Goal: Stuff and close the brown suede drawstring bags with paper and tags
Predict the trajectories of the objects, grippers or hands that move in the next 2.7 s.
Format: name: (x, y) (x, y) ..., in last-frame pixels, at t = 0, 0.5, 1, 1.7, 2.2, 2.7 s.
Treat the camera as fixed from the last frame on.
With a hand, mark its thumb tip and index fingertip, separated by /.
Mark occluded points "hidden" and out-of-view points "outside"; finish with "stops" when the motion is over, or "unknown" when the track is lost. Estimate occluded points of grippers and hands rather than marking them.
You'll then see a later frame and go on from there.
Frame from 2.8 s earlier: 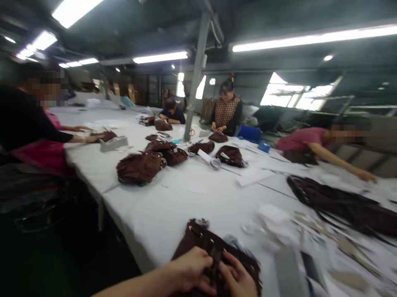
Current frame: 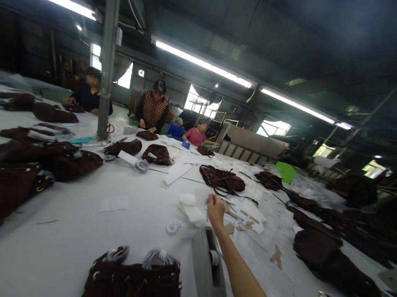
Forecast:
brown suede drawstring bag: (133, 282) outside outside outside outside outside
small white paper sheet: (202, 198) (175, 274) outside outside outside outside
right hand: (209, 194)/(207, 196) (186, 272)/(185, 266) outside outside outside (149, 281)/(138, 265)

